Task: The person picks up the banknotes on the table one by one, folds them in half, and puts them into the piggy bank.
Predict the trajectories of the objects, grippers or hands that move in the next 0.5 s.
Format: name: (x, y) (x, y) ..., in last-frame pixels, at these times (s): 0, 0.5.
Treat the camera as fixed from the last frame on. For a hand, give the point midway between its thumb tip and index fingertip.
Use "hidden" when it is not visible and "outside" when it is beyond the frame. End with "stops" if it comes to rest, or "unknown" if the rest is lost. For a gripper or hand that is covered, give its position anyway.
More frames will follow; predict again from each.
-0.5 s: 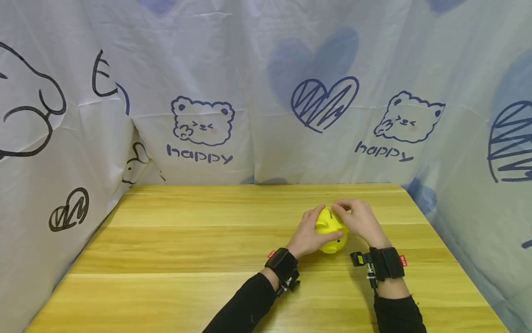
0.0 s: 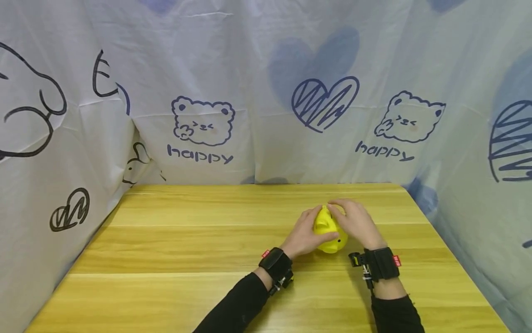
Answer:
left hand: (325, 215) (312, 217)

